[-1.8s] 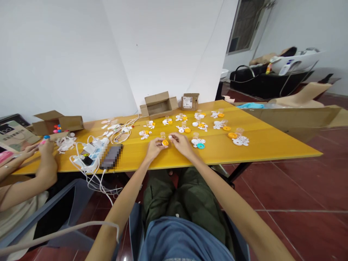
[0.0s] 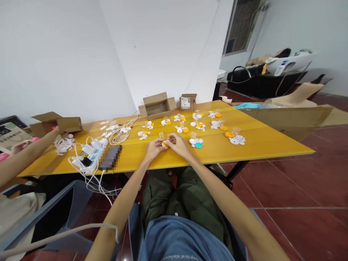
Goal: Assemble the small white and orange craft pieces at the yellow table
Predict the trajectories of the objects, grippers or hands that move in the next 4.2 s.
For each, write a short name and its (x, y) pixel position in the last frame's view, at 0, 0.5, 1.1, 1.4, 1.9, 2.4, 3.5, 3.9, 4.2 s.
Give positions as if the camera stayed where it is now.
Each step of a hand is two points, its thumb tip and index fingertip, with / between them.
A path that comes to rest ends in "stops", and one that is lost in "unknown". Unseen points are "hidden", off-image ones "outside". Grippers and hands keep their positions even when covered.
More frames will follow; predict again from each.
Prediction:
right hand: (163, 143)/(165, 140) (163, 145)/(162, 143) (163, 144)/(164, 146) stops

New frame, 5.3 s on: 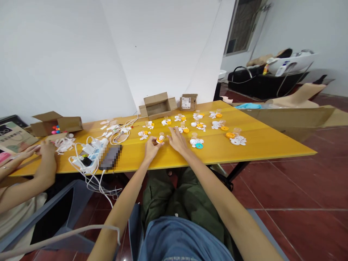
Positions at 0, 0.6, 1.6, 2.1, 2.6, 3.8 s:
left hand: (164, 143)/(158, 141) (164, 143)/(158, 142) (167, 146)/(162, 143) (166, 144)/(163, 139) stops
right hand: (167, 136)/(165, 129) (166, 138)/(165, 136) (162, 142)/(164, 139) (163, 142)/(163, 138) (163, 142)/(163, 138) (162, 139)/(164, 144)

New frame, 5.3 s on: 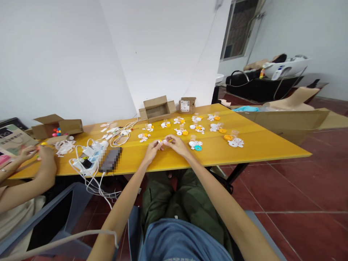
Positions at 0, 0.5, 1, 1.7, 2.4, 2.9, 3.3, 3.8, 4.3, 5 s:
right hand: (163, 143)/(163, 141) (162, 144)/(163, 141) (164, 137)/(168, 148) (162, 140)/(165, 145) (163, 139)/(165, 145) (161, 141)/(164, 143) (162, 140)/(165, 145) (162, 140)/(165, 143) (162, 140)/(166, 146) (161, 142)/(163, 144)

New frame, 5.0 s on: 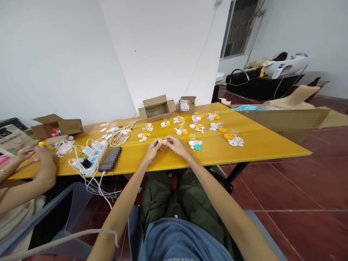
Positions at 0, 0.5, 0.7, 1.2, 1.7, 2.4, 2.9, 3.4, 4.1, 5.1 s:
orange and white round craft piece: (160, 141) (161, 141) (161, 141) (161, 142) (161, 142) (161, 143) (163, 143) (158, 136) (157, 130) (157, 130)
left hand: (163, 141)/(163, 142) (164, 142)/(164, 140) (164, 142)/(163, 140) (163, 139)/(162, 146) (163, 140)/(163, 144) (164, 141)/(163, 143) (168, 146)/(165, 143) (161, 139)/(158, 137) (159, 139)/(160, 139) (163, 141)/(164, 141)
right hand: (161, 142)/(163, 143) (161, 142)/(163, 143) (161, 142)/(163, 143) (160, 144)/(162, 143) (161, 142)/(162, 145) (161, 144)/(163, 145) (164, 148)/(164, 148) (163, 147)/(163, 147) (164, 150)/(164, 147) (170, 132)/(176, 124)

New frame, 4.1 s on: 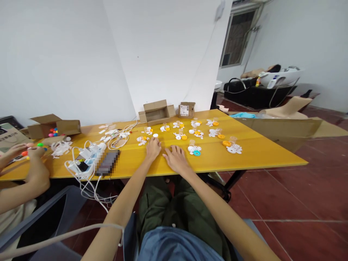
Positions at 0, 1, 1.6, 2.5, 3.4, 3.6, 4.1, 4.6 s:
orange round shell: (184, 137) hidden hidden hidden (164, 147) (164, 148) stops
clear plastic cap: (181, 131) (181, 131) (181, 131) (181, 131) (181, 131) (181, 131) (181, 131) (161, 146)
left hand: (158, 143)/(159, 144) (162, 145)/(163, 145) (162, 145)/(164, 145) (161, 141)/(161, 142) (159, 149)/(162, 142) stops
right hand: (163, 155)/(163, 151) (169, 136)/(175, 128) (169, 137)/(170, 136) (150, 153)/(151, 149) (161, 148)/(159, 147) (163, 148)/(160, 148) (168, 145)/(164, 144) (164, 150)/(162, 146)

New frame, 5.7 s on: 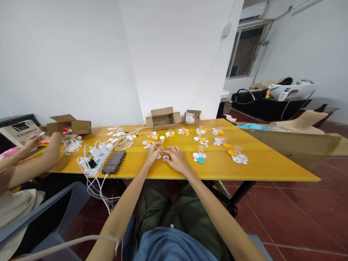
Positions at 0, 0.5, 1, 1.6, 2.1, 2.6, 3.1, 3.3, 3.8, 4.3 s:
white disc with center hole: (166, 157) (167, 157) (170, 156) (168, 158) (167, 157) (169, 155) (167, 154) (168, 155) (171, 153) (167, 156)
left hand: (160, 150)/(162, 145) (159, 149)/(160, 146) (162, 152)/(164, 146) (163, 152)/(171, 151) (163, 152)/(168, 153) (163, 150)/(166, 151) (163, 148)/(165, 149) (156, 145)/(159, 145) (161, 155)/(157, 155) (160, 156)/(159, 157)
right hand: (163, 160)/(163, 157) (165, 158)/(165, 155) (167, 157)/(167, 156) (166, 161)/(164, 158) (166, 160)/(163, 156) (168, 157)/(164, 153) (168, 158)/(163, 155) (168, 158)/(163, 156) (169, 154)/(168, 155) (164, 158)/(163, 155)

